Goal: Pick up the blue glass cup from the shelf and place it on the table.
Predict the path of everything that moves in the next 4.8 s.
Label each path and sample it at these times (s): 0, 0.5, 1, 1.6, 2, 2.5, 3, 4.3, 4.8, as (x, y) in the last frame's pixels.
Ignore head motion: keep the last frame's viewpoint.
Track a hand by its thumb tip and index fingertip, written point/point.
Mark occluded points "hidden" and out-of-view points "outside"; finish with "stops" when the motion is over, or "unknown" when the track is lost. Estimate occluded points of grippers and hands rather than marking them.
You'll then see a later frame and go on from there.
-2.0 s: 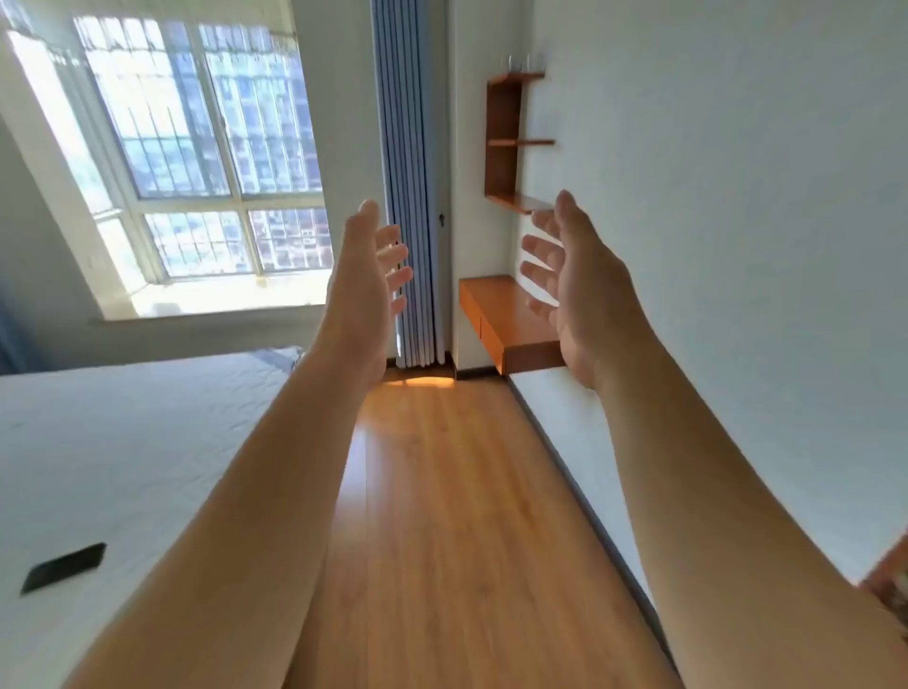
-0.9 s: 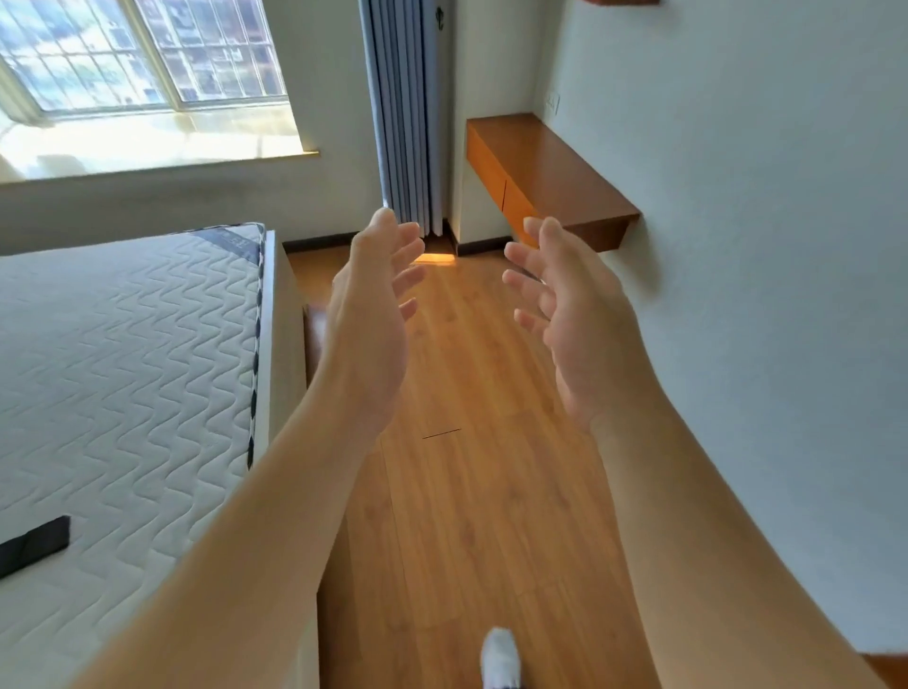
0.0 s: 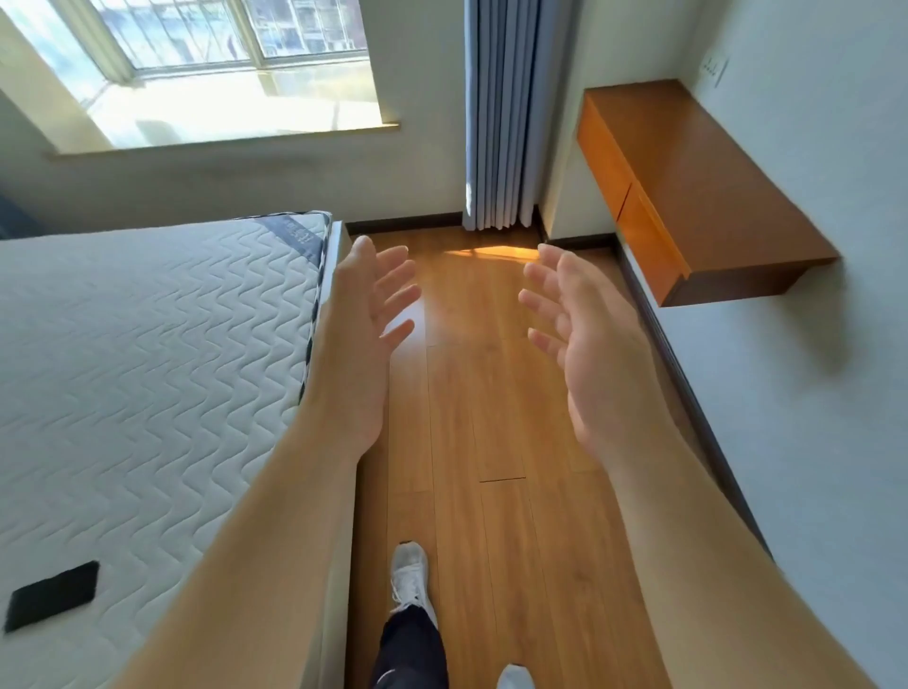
left hand: (363, 252)/(406, 247) (328, 138)/(370, 151) (419, 67)/(441, 86) outside/(480, 23) outside outside outside outside outside
right hand: (565, 256)/(539, 244) (447, 129)/(440, 130) (518, 56)/(510, 64) (557, 11)/(547, 16) outside outside outside outside outside

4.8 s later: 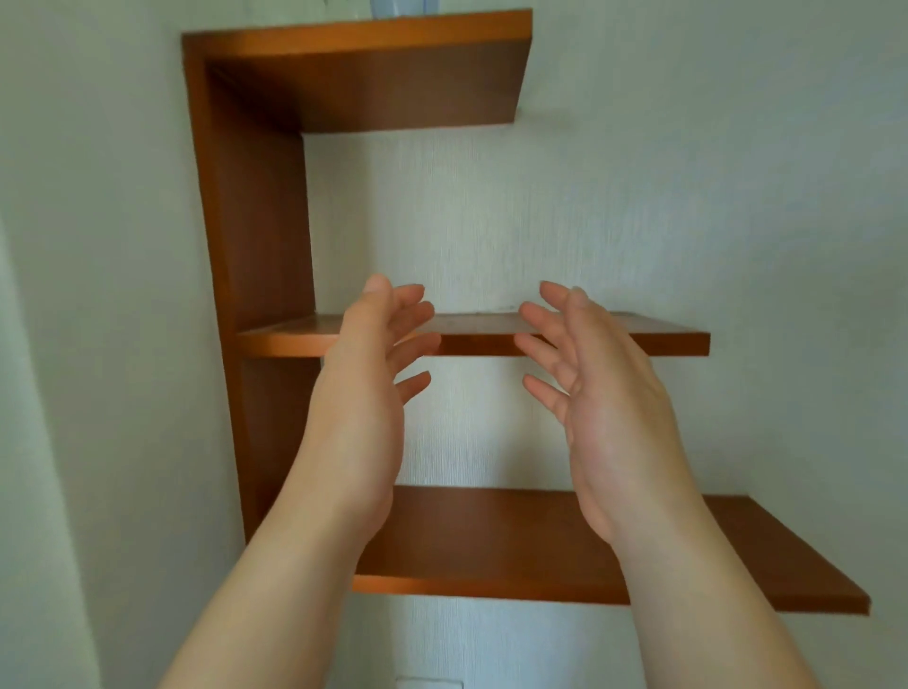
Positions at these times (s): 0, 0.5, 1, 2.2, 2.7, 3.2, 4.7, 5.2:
blue glass cup: (404, 7) (404, 7) (404, 7) (404, 7) (404, 7) (404, 7) outside outside
left hand: (370, 284)/(428, 285) (384, 148)/(436, 165) outside outside outside outside/(366, 18) outside outside
right hand: (578, 297)/(543, 280) (565, 160)/(522, 159) outside outside outside outside outside outside

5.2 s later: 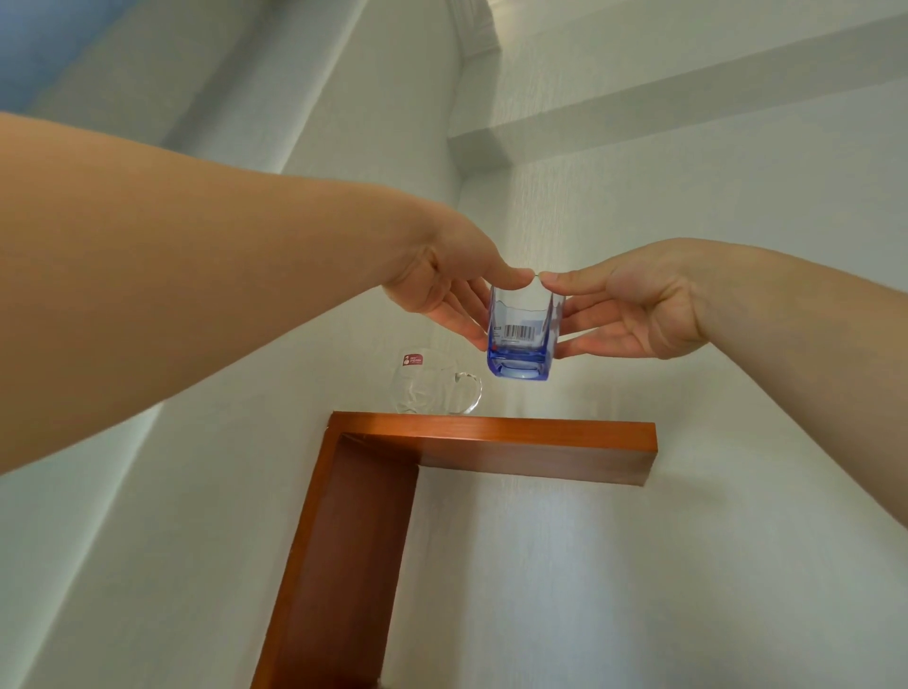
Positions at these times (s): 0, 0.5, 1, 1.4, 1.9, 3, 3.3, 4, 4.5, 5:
blue glass cup: (524, 330) (487, 334) (430, 478) outside hidden hidden hidden hidden hidden hidden
left hand: (531, 286)/(501, 323) (494, 276)/(476, 321) (456, 389)/(452, 436) (505, 634)/(494, 629) unknown
right hand: (532, 288)/(547, 324) (487, 269)/(518, 317) (446, 395)/(476, 433) (530, 615)/(574, 618) unknown

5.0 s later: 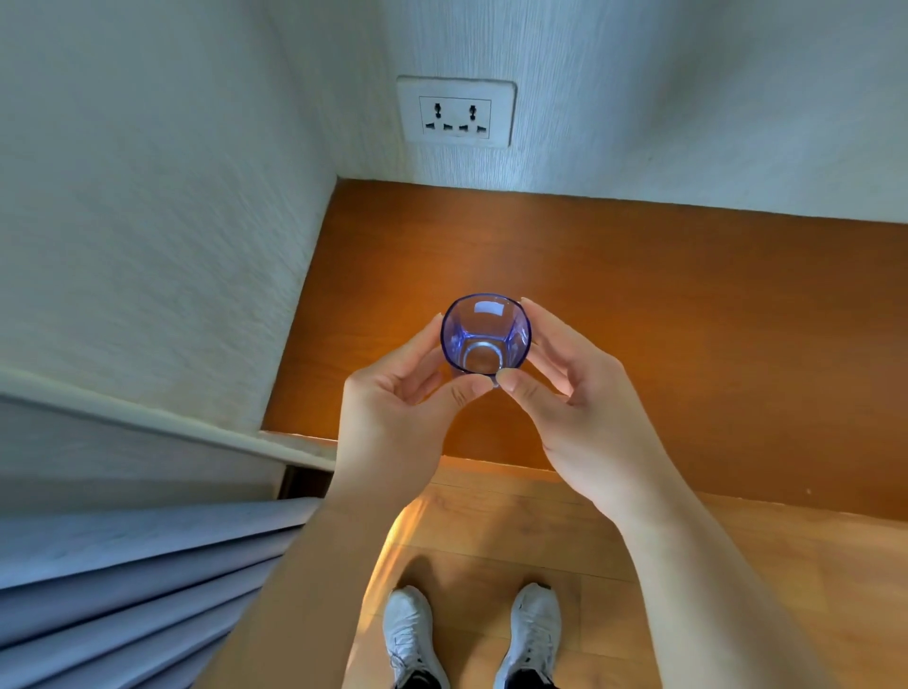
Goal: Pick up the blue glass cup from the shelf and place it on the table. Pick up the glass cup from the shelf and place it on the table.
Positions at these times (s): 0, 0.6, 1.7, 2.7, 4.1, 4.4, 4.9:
blue glass cup: (485, 337) (439, 340) (433, 328) (433, 328) hidden hidden hidden
left hand: (491, 381)/(466, 307) (454, 374)/(432, 312) (395, 297)/(382, 273) unknown
right hand: (500, 370)/(510, 303) (466, 367)/(474, 306) (512, 300)/(529, 267) unknown

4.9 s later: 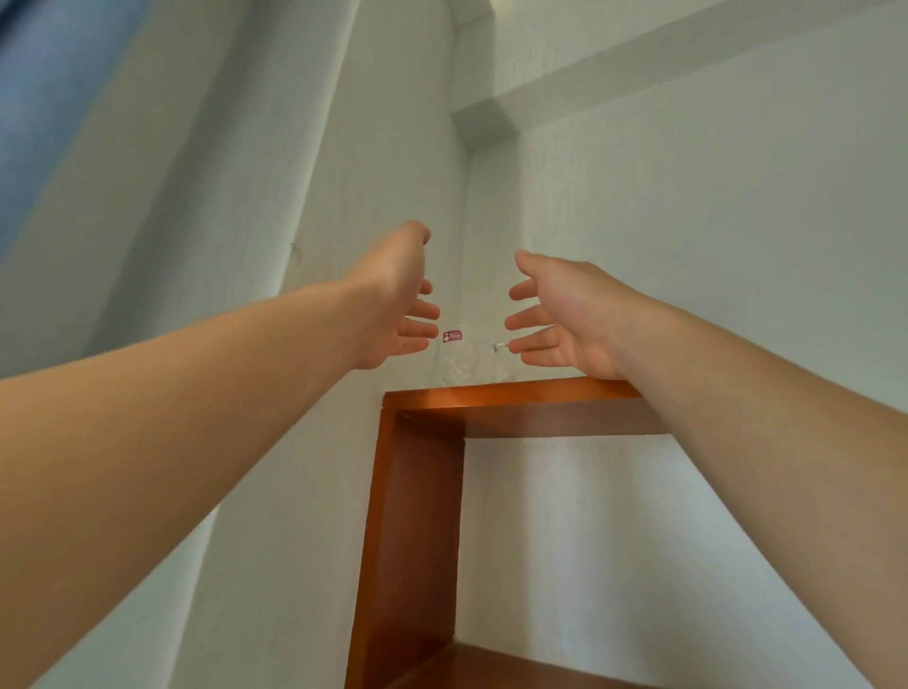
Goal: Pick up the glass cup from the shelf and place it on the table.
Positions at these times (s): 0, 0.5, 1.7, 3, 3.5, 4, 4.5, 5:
clear glass mug with red label: (464, 355) (464, 355) (464, 355) (481, 322) (487, 312) (540, 299) (569, 306) (581, 306)
left hand: (426, 242)/(437, 294) (438, 289)/(425, 333) (434, 307)/(435, 356) (464, 306)/(455, 316) (464, 293)/(465, 313) (510, 282)/(513, 303) (532, 292)/(537, 307) (538, 290)/(545, 310)
right hand: (516, 261)/(507, 301) (525, 280)/(511, 321) (521, 301)/(526, 353) (537, 293)/(521, 310) (519, 284)/(517, 305) (564, 283)/(548, 301) (593, 290)/(562, 293) (614, 285)/(572, 293)

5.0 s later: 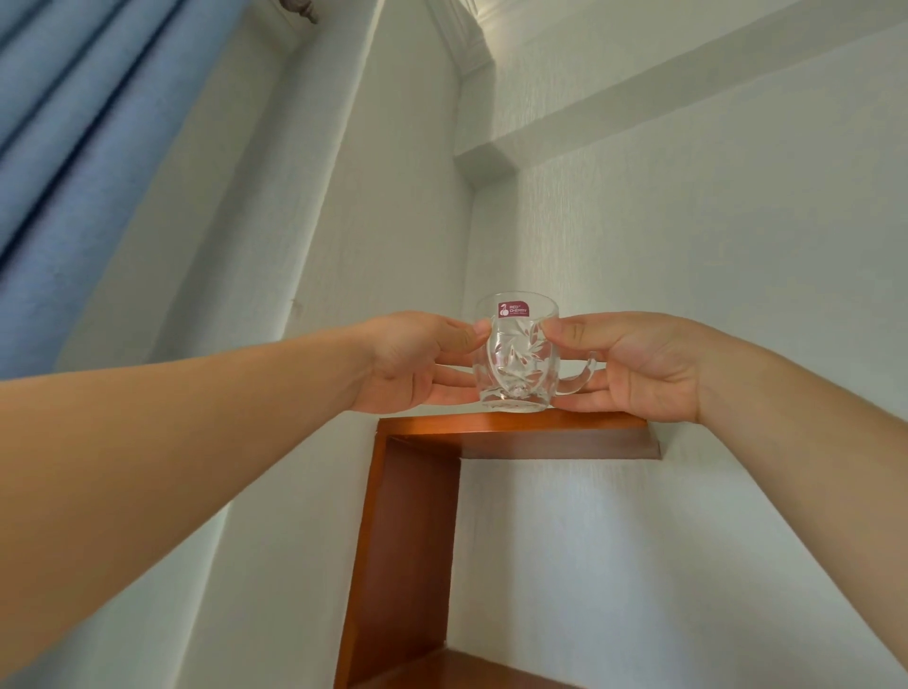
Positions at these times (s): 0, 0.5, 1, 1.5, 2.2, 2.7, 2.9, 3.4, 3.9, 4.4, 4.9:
clear glass mug with red label: (516, 352) (469, 360) (500, 496) outside hidden hidden hidden hidden hidden hidden hidden
left hand: (491, 334)/(503, 350) (427, 336)/(454, 356) (421, 452)/(481, 453) outside unknown
right hand: (547, 333)/(528, 334) (490, 323)/(489, 327) (530, 470)/(542, 415) unknown

